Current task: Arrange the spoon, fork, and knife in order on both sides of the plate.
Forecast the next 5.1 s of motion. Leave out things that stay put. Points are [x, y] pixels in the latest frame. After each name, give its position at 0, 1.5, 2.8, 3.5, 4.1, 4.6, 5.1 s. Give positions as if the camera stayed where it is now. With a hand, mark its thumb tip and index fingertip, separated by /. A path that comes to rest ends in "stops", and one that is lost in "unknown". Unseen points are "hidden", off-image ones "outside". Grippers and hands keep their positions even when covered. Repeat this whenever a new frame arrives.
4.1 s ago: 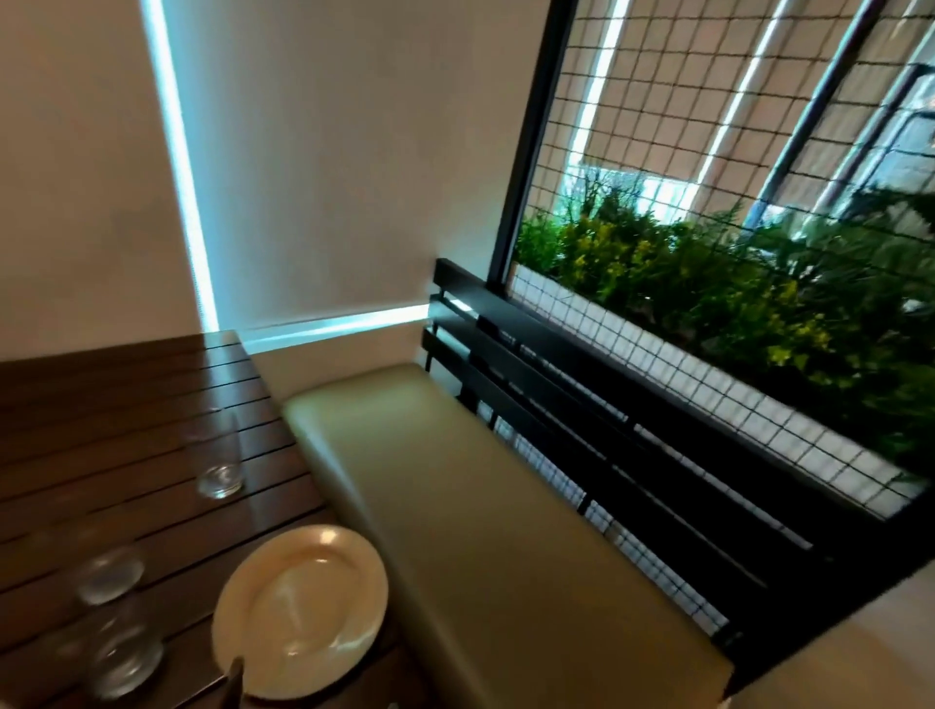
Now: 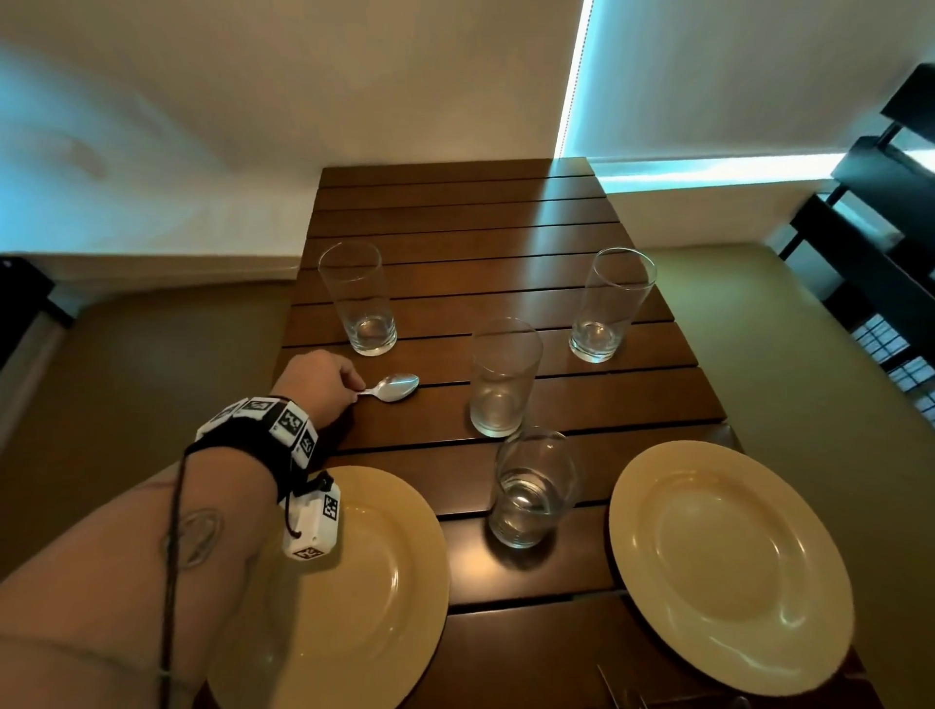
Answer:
small silver fork: hidden outside hidden hidden hidden [358, 422] [358, 422]

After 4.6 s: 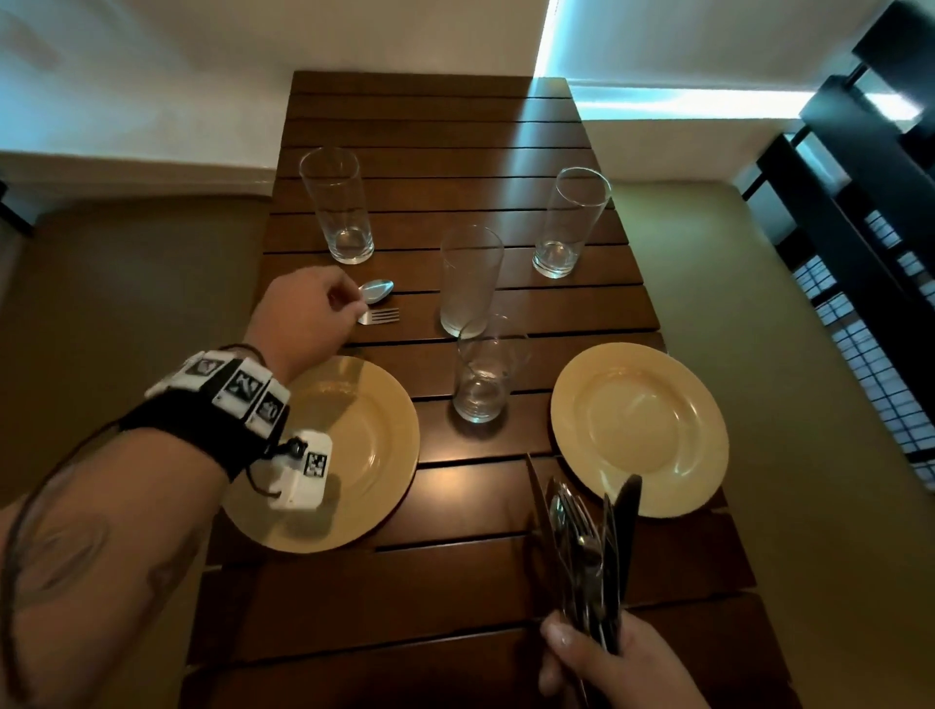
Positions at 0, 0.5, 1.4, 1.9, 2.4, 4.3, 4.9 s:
bundle of silver cutlery: hidden [576, 682] outside [609, 697] hidden hidden outside
silver table knife: hidden [525, 550] [454, 543] [310, 297] hidden hidden [331, 349]

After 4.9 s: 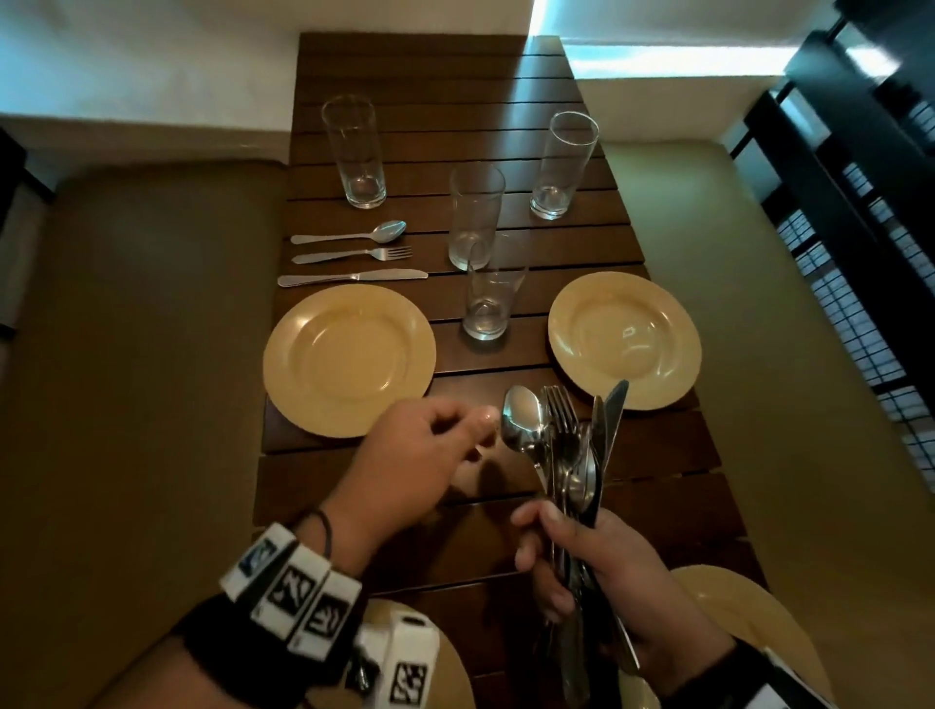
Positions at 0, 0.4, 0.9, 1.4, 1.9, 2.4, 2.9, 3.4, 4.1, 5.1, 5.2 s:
bundle of silver cutlery: [573, 519] [579, 622] outside outside [688, 669] [671, 657] [673, 661] outside outside outside outside
large silver spoon: [544, 475] [536, 583] [567, 667] [376, 499] [364, 479] [371, 466] [371, 462] [368, 476] stops
large silver fork: hidden hidden hidden hidden hidden hidden hidden hidden outside [355, 559] [357, 554]
left hand: [491, 409]/[494, 443] [532, 551]/[541, 590] [564, 632]/[577, 629] [372, 486]/[378, 488] [370, 476]/[372, 474] [379, 461]/[382, 456] [378, 457]/[383, 452] [568, 570]/[565, 565] [635, 659]/[628, 654] [375, 511]/[361, 510] [364, 520]/[356, 519]
right hand: [542, 515]/[509, 523] [543, 608]/[510, 621] outside outside outside/[613, 683] outside/[603, 674] outside/[604, 675] outside outside outside outside

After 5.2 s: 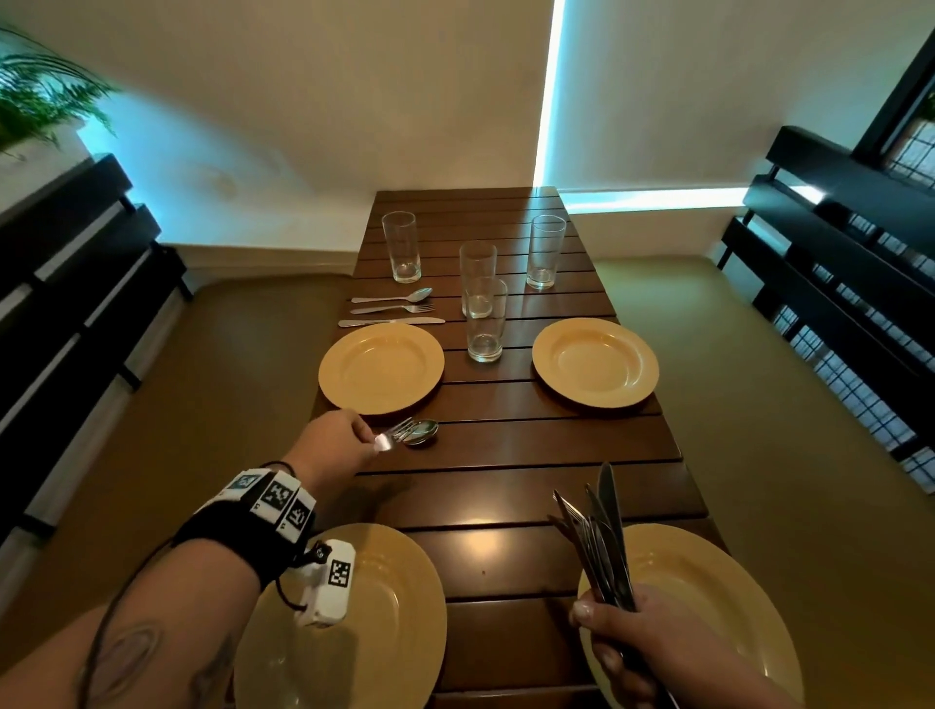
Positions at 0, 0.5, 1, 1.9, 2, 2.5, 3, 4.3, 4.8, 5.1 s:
bundle of silver cutlery: [611, 582] [599, 558] [583, 548] [583, 545] [585, 548] [607, 556] [647, 607] [660, 622] [606, 591] [594, 583]
large silver fork: [365, 446] [365, 485] [374, 485] [370, 464] stops
left hand: [374, 447]/[368, 443] [383, 490]/[387, 490] [386, 483]/[392, 476] [366, 460]/[374, 462] [367, 460]/[374, 461] [547, 492]/[542, 505] [598, 552]/[596, 571] [375, 490]/[379, 479] [368, 494]/[375, 489] [369, 495]/[374, 486]
right hand: [578, 625]/[573, 630] [559, 591]/[567, 609] [547, 594]/[553, 610] [538, 584]/[553, 608] [546, 580]/[549, 603] [572, 559]/[548, 581] [614, 609]/[567, 611] [612, 631]/[593, 634] [575, 584]/[547, 595] [563, 576]/[538, 588]

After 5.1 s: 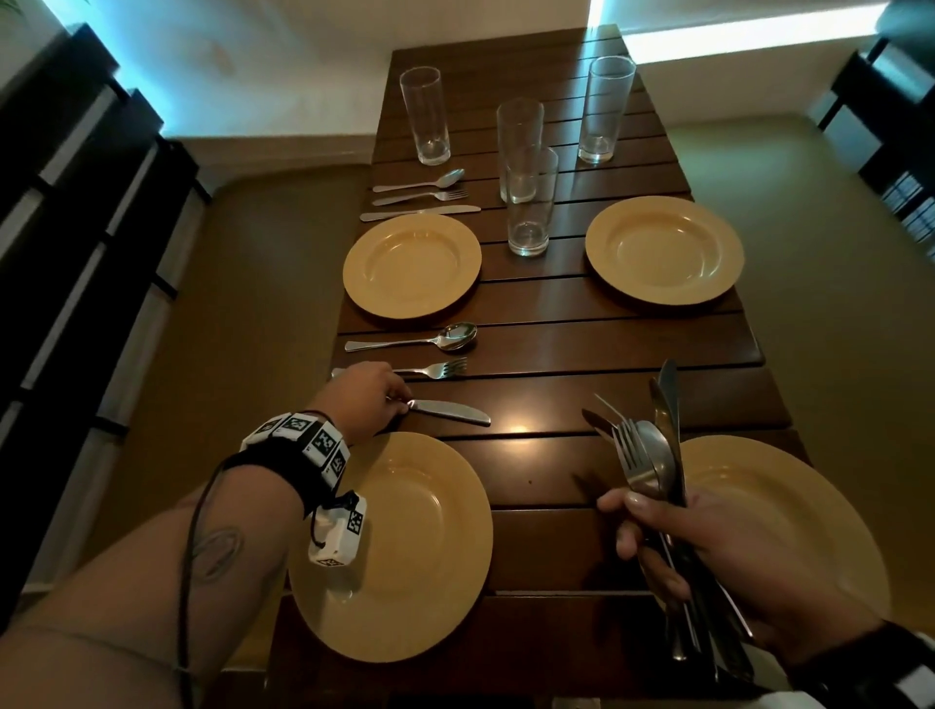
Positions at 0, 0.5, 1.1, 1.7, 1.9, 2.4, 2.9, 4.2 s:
bundle of silver cutlery: [666, 507] [674, 510] [679, 517] [684, 513] [690, 512] [754, 546] [882, 656] outside
large silver spoon: hidden hidden hidden hidden hidden [698, 479] [748, 555] [690, 401]
left hand: [407, 403]/[411, 394] [403, 401]/[406, 396] [407, 402]/[408, 390] [407, 407]/[408, 393] [411, 405]/[412, 390] [636, 442]/[642, 408] [656, 476]/[678, 458] [684, 402]/[682, 400]
right hand: [630, 499]/[597, 508] [630, 502]/[604, 514] [649, 510]/[608, 515] [640, 503]/[612, 515] [652, 506]/[618, 519] [717, 554]/[659, 552] [832, 668]/[765, 650] outside/[907, 613]

